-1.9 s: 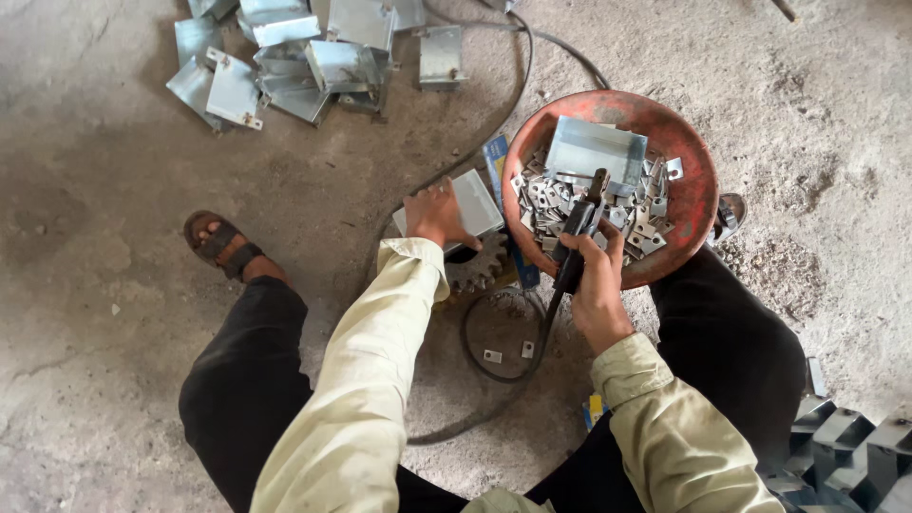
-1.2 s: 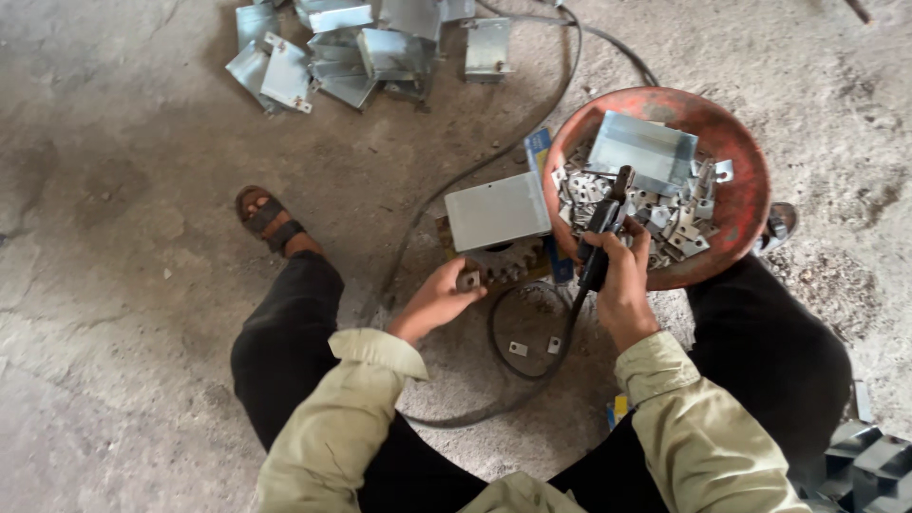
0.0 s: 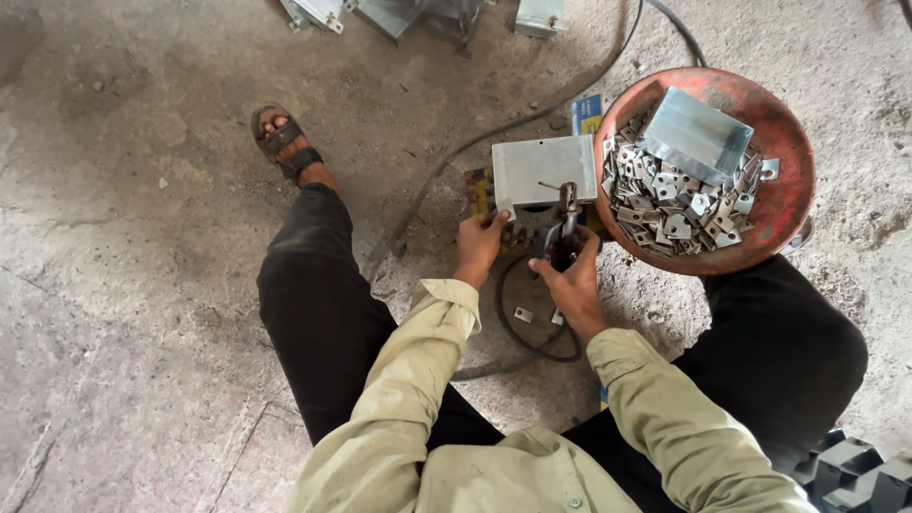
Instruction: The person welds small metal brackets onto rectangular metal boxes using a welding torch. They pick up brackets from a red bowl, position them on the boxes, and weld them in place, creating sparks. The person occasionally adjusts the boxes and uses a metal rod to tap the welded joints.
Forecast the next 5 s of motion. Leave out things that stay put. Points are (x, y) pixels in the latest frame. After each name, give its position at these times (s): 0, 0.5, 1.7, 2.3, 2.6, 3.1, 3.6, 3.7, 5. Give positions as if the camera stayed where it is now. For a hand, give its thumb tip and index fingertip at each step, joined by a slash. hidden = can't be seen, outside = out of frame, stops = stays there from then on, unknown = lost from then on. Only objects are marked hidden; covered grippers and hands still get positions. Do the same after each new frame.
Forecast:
black welding electrode holder: (563, 232) (547, 240) (535, 242) (535, 242) (531, 240) (578, 217) (606, 229) (611, 231) (583, 238)
rectangular metal box: (543, 171) (543, 171) (543, 171) (543, 171) (543, 171) (543, 171) (546, 174) (544, 176) (509, 175)
small metal bracket with hole: (506, 212) (507, 210) hidden hidden hidden (497, 210) (498, 214) (498, 214) (559, 192)
left hand: (505, 216)/(500, 225) (501, 214)/(498, 213) (500, 211)/(494, 214) (498, 213)/(496, 219) (494, 212)/(482, 212) (492, 211)/(486, 214) (497, 147)/(471, 125) (501, 144)/(478, 124) (504, 215)/(506, 206)
right hand: (532, 261)/(572, 228) (521, 270)/(563, 231) (516, 272)/(550, 230) (514, 272)/(546, 230) (511, 272)/(544, 226) (547, 247)/(589, 218) (585, 243)/(620, 226) (587, 242)/(623, 228) (562, 265)/(607, 218)

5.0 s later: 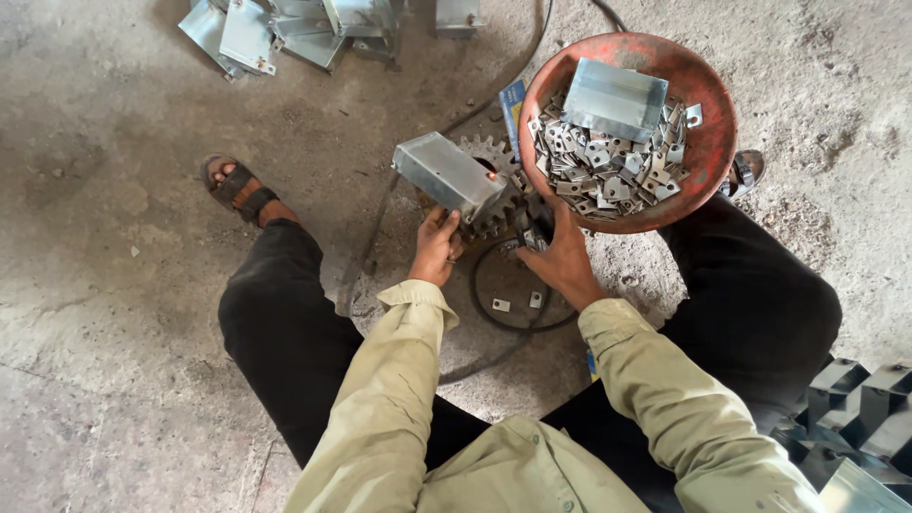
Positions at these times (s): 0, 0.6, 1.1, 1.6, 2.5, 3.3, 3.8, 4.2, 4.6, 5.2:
black welding electrode holder: (532, 218) (527, 215) (528, 216) (530, 216) (576, 175) (563, 192) (561, 193) (552, 199) (517, 215) (490, 230)
rectangular metal box: (447, 175) (443, 171) (441, 173) (443, 171) (461, 179) (472, 171) stops
small metal bracket with hole: (503, 178) hidden hidden hidden (486, 130) (496, 123) stops
small metal bracket with hole: hidden hidden hidden hidden hidden (467, 229) (444, 205) (447, 210) stops
left hand: (456, 213)/(457, 204) (463, 215)/(459, 208) (461, 217)/(459, 210) (461, 215)/(455, 213) (499, 199)/(508, 209) (480, 231)/(474, 226) (452, 210)/(439, 207) (450, 215)/(444, 204) (448, 220)/(451, 219) (449, 220)/(452, 224)
right hand: (518, 248)/(549, 193) (510, 244)/(537, 189) (516, 244)/(536, 193) (520, 243)/(537, 191) (562, 199)/(592, 175) (553, 206)/(580, 182) (547, 212)/(576, 182) (543, 218)/(568, 191) (503, 243)/(527, 204) (472, 261)/(507, 217)

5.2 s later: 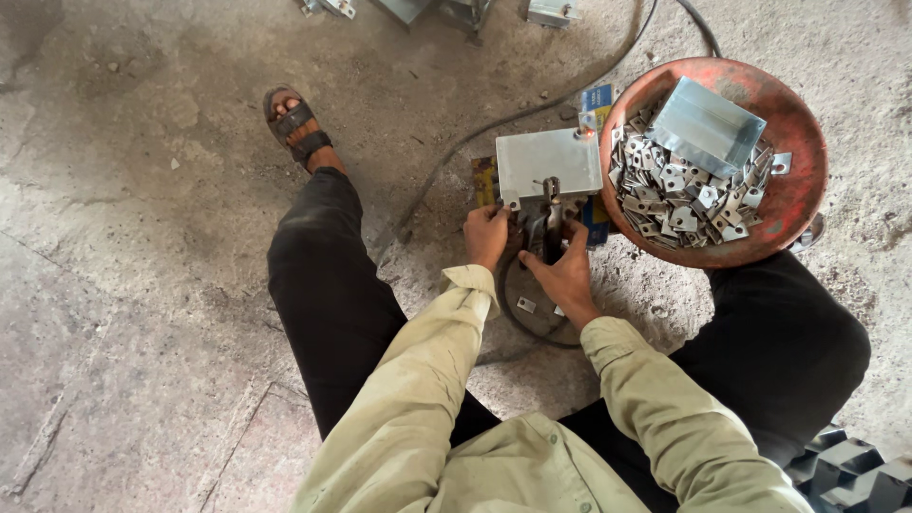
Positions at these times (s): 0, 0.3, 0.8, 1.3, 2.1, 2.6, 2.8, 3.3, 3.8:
black welding electrode holder: (547, 228) (538, 233) (534, 232) (534, 233) (632, 205) (627, 214) (633, 213) (652, 204) (598, 230)
rectangular metal box: (549, 162) (549, 162) (549, 162) (549, 162) (549, 162) (548, 169) (542, 179) (532, 198) (529, 169)
small metal bracket with hole: (587, 123) (587, 123) (587, 123) (587, 123) (587, 123) (584, 127) (565, 129) (529, 139) (496, 131)
small metal bracket with hole: (510, 202) (510, 202) hidden hidden (502, 206) (506, 207) (514, 227) (546, 252) (582, 188)
left hand: (505, 208)/(506, 212) (504, 203)/(502, 206) (502, 206)/(507, 208) (497, 209)/(502, 213) (496, 211)/(502, 210) (499, 141)/(490, 136) (484, 153)/(476, 150) (483, 200)/(496, 200) (518, 205)/(514, 193)
right hand: (521, 254)/(568, 219) (519, 262)/(560, 215) (513, 259)/(551, 212) (515, 261)/(550, 215) (637, 211)/(614, 200) (631, 222)/(632, 206) (636, 219)/(630, 209) (637, 217)/(657, 202) (577, 250)/(623, 208)

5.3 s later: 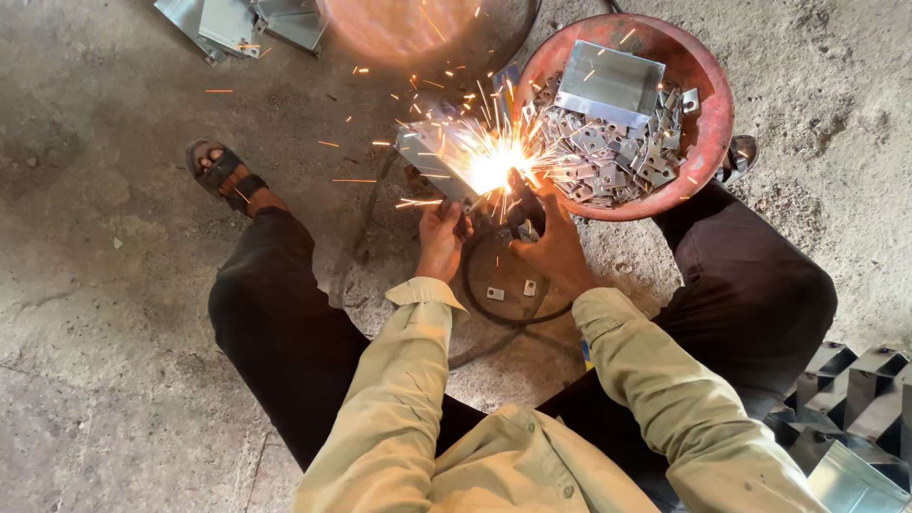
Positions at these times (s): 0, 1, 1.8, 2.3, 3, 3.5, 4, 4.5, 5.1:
black welding electrode holder: (526, 208) (564, 183) (658, 155) (757, 137) (719, 149) (698, 142) (705, 138) (707, 137) (692, 142)
rectangular metal box: (447, 160) (437, 188) outside stops
rectangular metal box: (610, 83) (610, 83) (610, 83) (624, 95) (574, 146) (463, 159) (483, 159) stops
left hand: (459, 204)/(455, 192) (454, 202)/(451, 198) (565, 197)/(560, 145) (584, 115)/(583, 110) (544, 137)/(542, 139) (435, 154)/(418, 152) (483, 151)/(457, 124) (549, 149)/(548, 144) (558, 172)/(562, 159)
right hand: (510, 243)/(536, 192) (544, 201)/(578, 176) (652, 175)/(680, 143) (747, 155)/(767, 132) (708, 163)/(732, 142) (688, 162)/(712, 137) (694, 154)/(721, 130) (699, 152)/(721, 132) (682, 158)/(710, 137)

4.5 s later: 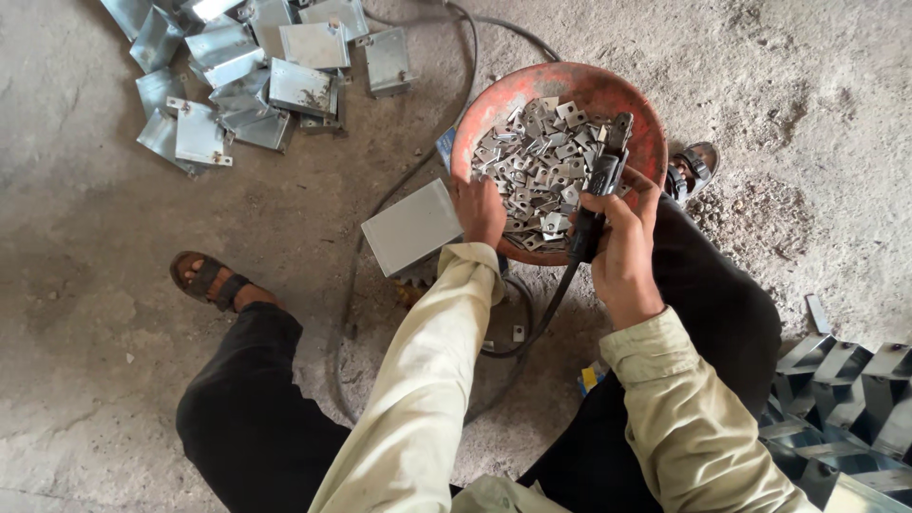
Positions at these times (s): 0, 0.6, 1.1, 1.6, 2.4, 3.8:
black welding electrode holder: (601, 181) (592, 187) (593, 187) (591, 187) (524, 235) (433, 290)
left hand: (491, 198)/(490, 193) (503, 219)/(506, 205) (504, 218)/(505, 215) (502, 212)/(502, 215) (400, 276)/(396, 273) (404, 279)/(410, 283)
right hand: (593, 199)/(619, 171) (582, 206)/(611, 176) (585, 203)/(613, 173) (583, 202)/(611, 171) (518, 226)/(524, 218) (426, 327)/(444, 276)

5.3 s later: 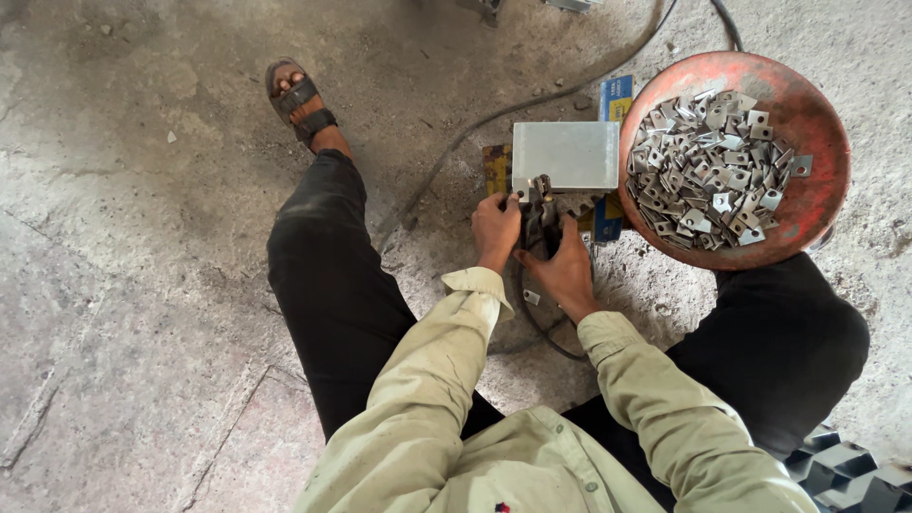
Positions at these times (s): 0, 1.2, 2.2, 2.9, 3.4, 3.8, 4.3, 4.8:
black welding electrode holder: (540, 221) (540, 222) (581, 217) (692, 205) (611, 219) (586, 211) stops
rectangular metal box: (566, 155) (566, 155) (568, 157) (557, 184) (526, 146) (527, 145) (520, 144) (520, 139)
small metal bracket with hole: (520, 191) hidden (523, 196) (564, 239) (579, 164) (581, 165) hidden hidden
left hand: (513, 197)/(511, 201) (510, 199)/(504, 194) (507, 126)/(492, 108) (494, 186)/(500, 201) (512, 189)/(509, 191) (517, 190)/(515, 193) (516, 195)/(516, 190) (518, 188)/(516, 179)
right hand: (516, 253)/(558, 211) (513, 251)/(550, 210) (559, 241)/(591, 214) (681, 220)/(695, 199) (584, 238)/(633, 200) (565, 238)/(609, 195) (559, 238)/(602, 196) (559, 238)/(598, 198)

